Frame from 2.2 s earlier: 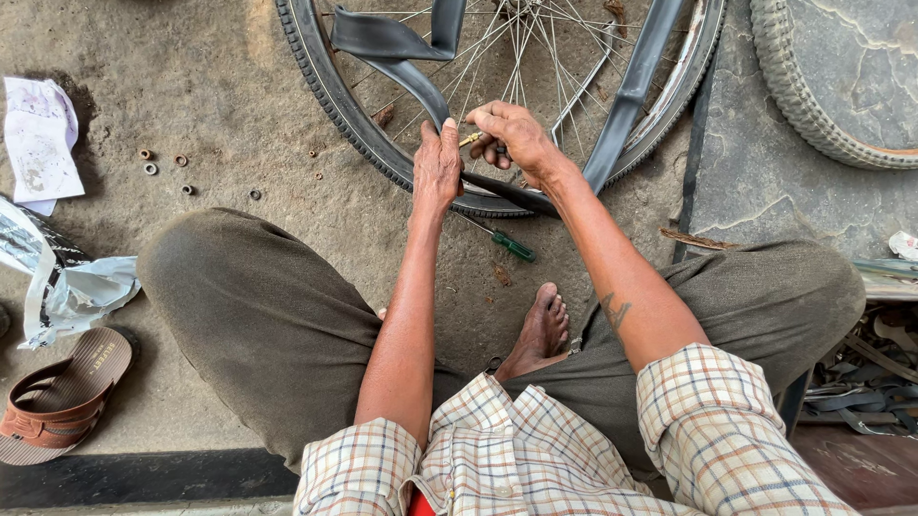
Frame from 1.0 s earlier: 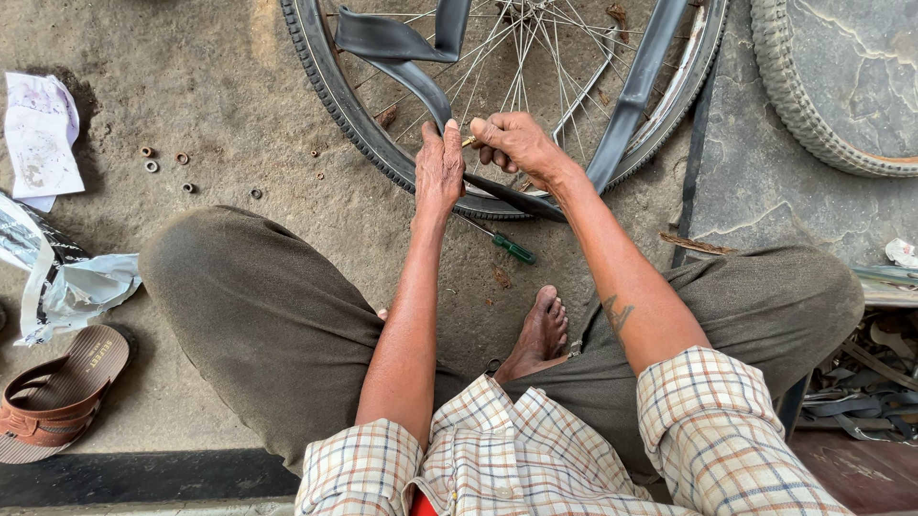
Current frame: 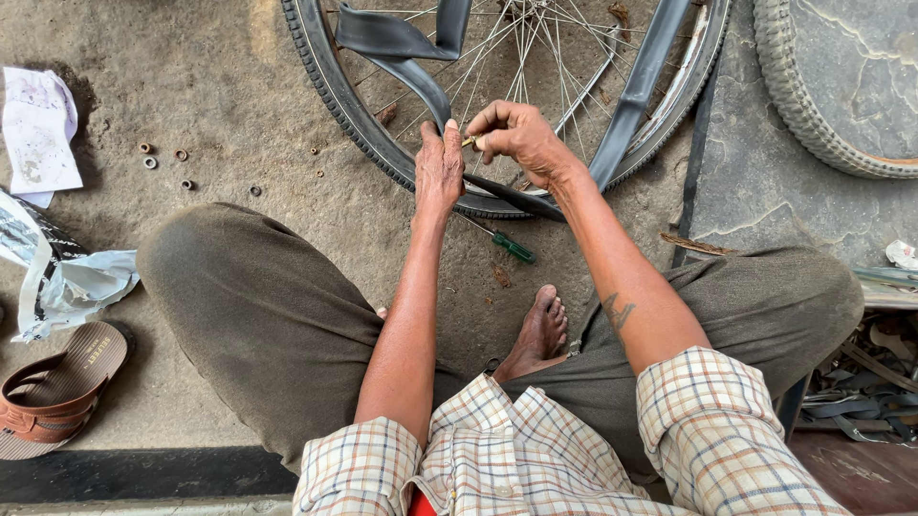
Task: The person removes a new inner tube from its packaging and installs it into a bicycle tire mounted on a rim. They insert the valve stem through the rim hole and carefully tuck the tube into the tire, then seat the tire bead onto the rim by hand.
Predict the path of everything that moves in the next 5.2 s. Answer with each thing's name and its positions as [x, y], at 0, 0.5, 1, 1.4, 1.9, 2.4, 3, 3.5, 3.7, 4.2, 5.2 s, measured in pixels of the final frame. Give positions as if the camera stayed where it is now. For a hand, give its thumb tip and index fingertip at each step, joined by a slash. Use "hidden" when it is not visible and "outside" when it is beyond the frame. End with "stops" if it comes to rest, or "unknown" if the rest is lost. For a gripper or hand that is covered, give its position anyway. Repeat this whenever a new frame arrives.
black rubber inner tube: [438, 105] [436, 105] [437, 104] [437, 104] [437, 104] [436, 106] [435, 105] [435, 105] [432, 107] [430, 110] [438, 147]
small metal valve core: hidden hidden hidden hidden hidden hidden hidden hidden hidden [610, 21] [525, 54]
left hand: [451, 114]/[445, 124] [451, 117]/[445, 129] [450, 118]/[448, 133] [451, 117]/[446, 129] [451, 116]/[444, 129] [450, 118]/[444, 129] [450, 118]/[445, 132] [459, 124]/[448, 132] [450, 132]/[443, 135] [454, 132]/[441, 132] [506, 48]/[507, 48]
right hand: [478, 134]/[475, 133] [477, 134]/[475, 130] [474, 142]/[468, 135] [479, 138]/[472, 133] [477, 141]/[472, 131] [474, 138]/[471, 138] [480, 129]/[476, 127] [473, 131]/[473, 134] [503, 114]/[500, 113] [618, 22]/[621, 11] [529, 64]/[520, 63]

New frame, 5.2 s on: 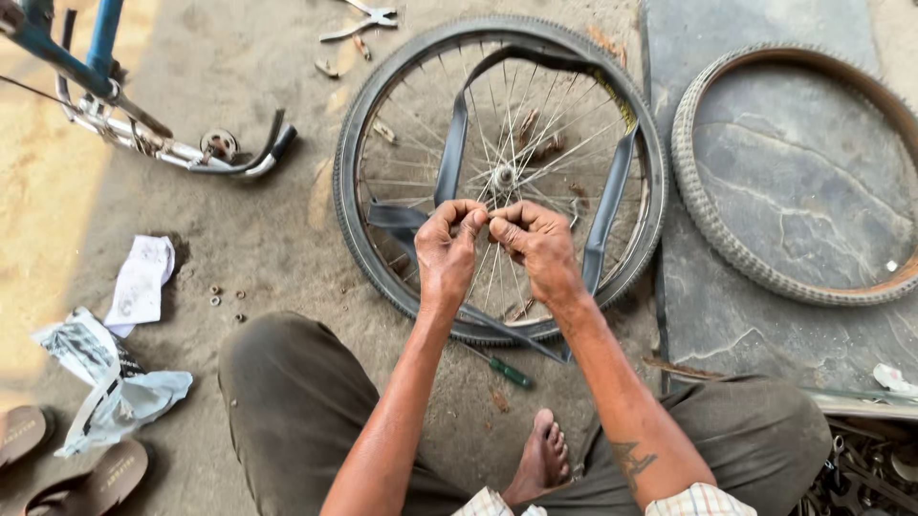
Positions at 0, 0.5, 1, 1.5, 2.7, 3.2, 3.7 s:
black rubber inner tube: [406, 241] [406, 241] [406, 241] [406, 241] [406, 241] [406, 241] [424, 263]
small metal valve core: [488, 215] [502, 209] [492, 207] [482, 205] hidden [294, 348] [294, 348]
left hand: [479, 212]/[480, 213] [480, 196]/[487, 190] [430, 176]/[444, 188] [470, 204]/[475, 196] unknown
right hand: [494, 221]/[489, 221] [513, 209]/[498, 227] [492, 208]/[485, 227] [490, 209]/[491, 212] [309, 344]/[299, 344] [394, 298]/[384, 292] [578, 259]/[597, 269]

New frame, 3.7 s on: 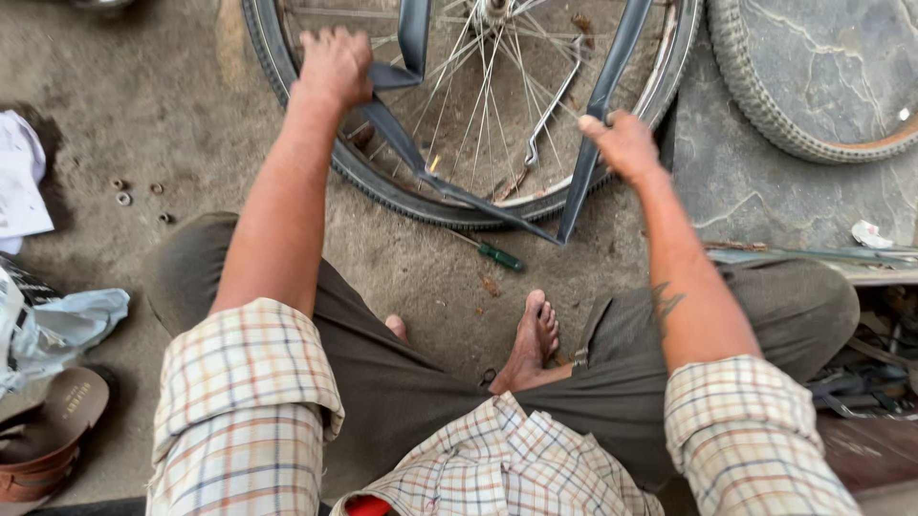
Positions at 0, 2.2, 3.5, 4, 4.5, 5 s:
black rubber inner tube: [403, 143] [405, 164] [378, 152] [379, 147] [410, 182] [408, 189]
left hand: [371, 75]/[363, 35] [344, 81]/[342, 71] [342, 125]/[347, 109] [387, 194]/[395, 161] [401, 217]/[401, 188] [391, 208]/[397, 194]
right hand: [582, 121]/[601, 133] [480, 202]/[468, 178] [463, 202]/[442, 189] [482, 205]/[461, 190] [480, 220]/[461, 189] [425, 157]/[415, 126]

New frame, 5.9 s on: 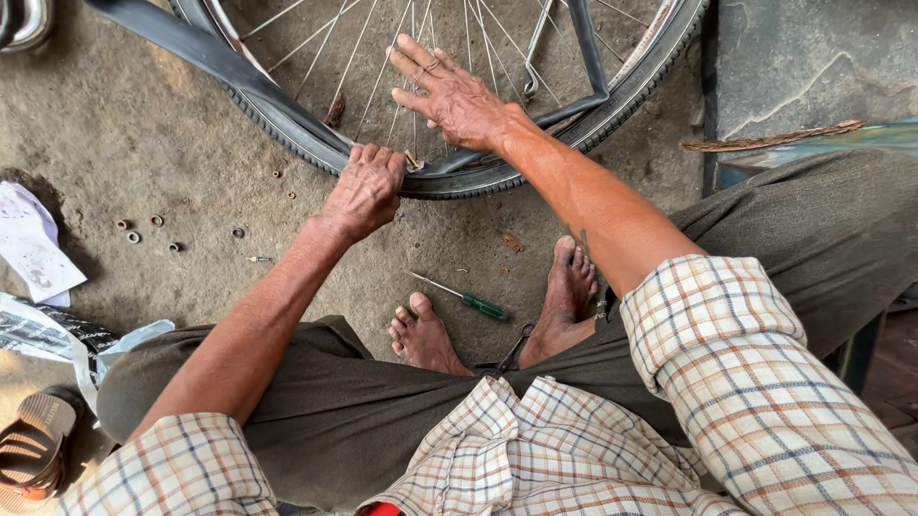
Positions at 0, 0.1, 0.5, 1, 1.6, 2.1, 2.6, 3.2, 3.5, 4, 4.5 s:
black rubber inner tube: [333, 139] [335, 138] [341, 145] [321, 136] [400, 157] [408, 159] [346, 138] [354, 139] [346, 128] [339, 105] [335, 123]
spoked bicycle wheel with tire: [442, 50] [439, 45] [440, 51] [441, 61] [443, 60] [436, 69] [442, 70] [439, 59] [435, 48] [418, 14] [423, 25]
left hand: [385, 190]/[394, 170] [390, 193]/[398, 171] [394, 188]/[404, 168] [367, 183]/[380, 156] [366, 184]/[379, 159] [388, 183]/[395, 162] [395, 185]/[403, 161] [401, 183]/[410, 159] [401, 188]/[411, 150] [410, 170]/[414, 144] [404, 180]/[417, 159]
right hand: [432, 123]/[382, 96] [434, 128]/[390, 102] [484, 169]/[472, 163] [462, 141]/[458, 156] [500, 174]/[485, 159] [463, 152]/[457, 145] [446, 154]/[462, 156] [473, 157]/[470, 160] [482, 152]/[478, 157] [504, 168]/[497, 139] [501, 176]/[497, 165]

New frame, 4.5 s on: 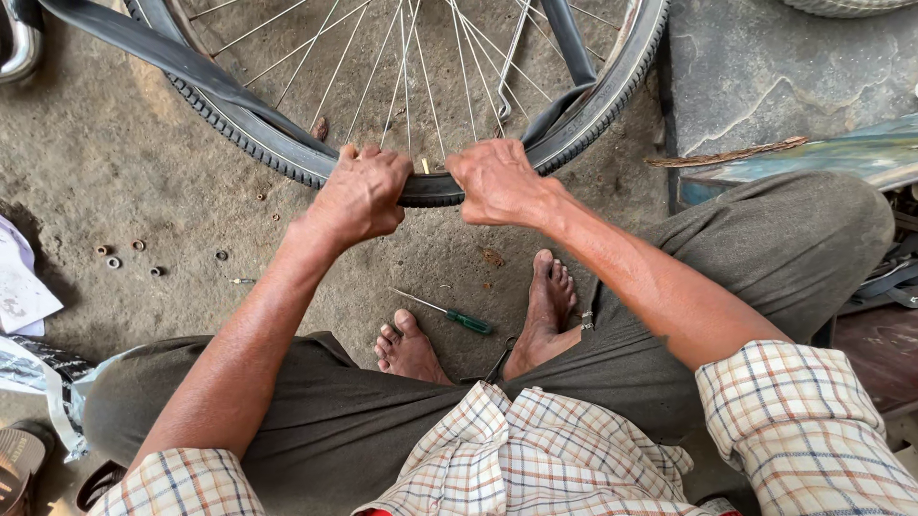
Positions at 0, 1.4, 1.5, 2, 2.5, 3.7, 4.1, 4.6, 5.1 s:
black rubber inner tube: [318, 146] [336, 178] [337, 179] [345, 181] [351, 186] [352, 185] [350, 181] [335, 173] [333, 176]
spoked bicycle wheel with tire: [402, 54] [433, 105] [434, 106] [433, 104] [427, 99] [429, 88] [431, 92] stops
left hand: [387, 199]/[399, 179] [428, 221]/[433, 200] [427, 219]/[432, 201] [434, 221]/[438, 203] [425, 223]/[432, 204] [504, 198]/[505, 179] [509, 203]/[505, 168] [415, 223]/[425, 187] [417, 219]/[422, 198]
right hand: [479, 193]/[475, 183] [512, 203]/[499, 184] [511, 190]/[495, 186] [514, 178]/[509, 186] [568, 142]/[544, 141] [539, 160]/[540, 160] [536, 194]/[535, 177] [502, 214]/[489, 185] [462, 211]/[464, 203]

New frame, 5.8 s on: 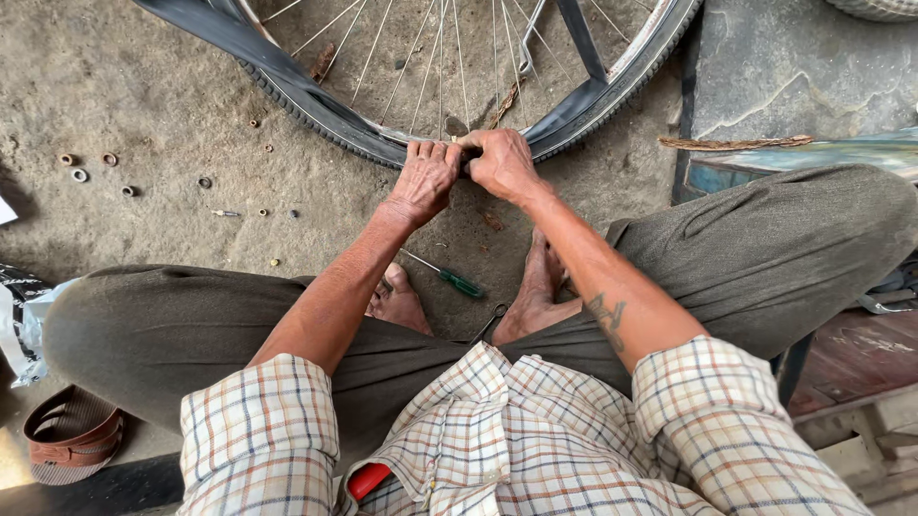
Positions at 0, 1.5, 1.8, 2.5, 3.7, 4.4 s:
black rubber inner tube: [351, 120] [362, 124] [361, 119] [376, 125] [322, 103] [376, 139]
right hand: [473, 163]/[458, 144] [525, 161]/[518, 145] [522, 146]/[514, 134] [407, 134]/[406, 123] [493, 156]/[483, 145] [501, 169]/[492, 154]

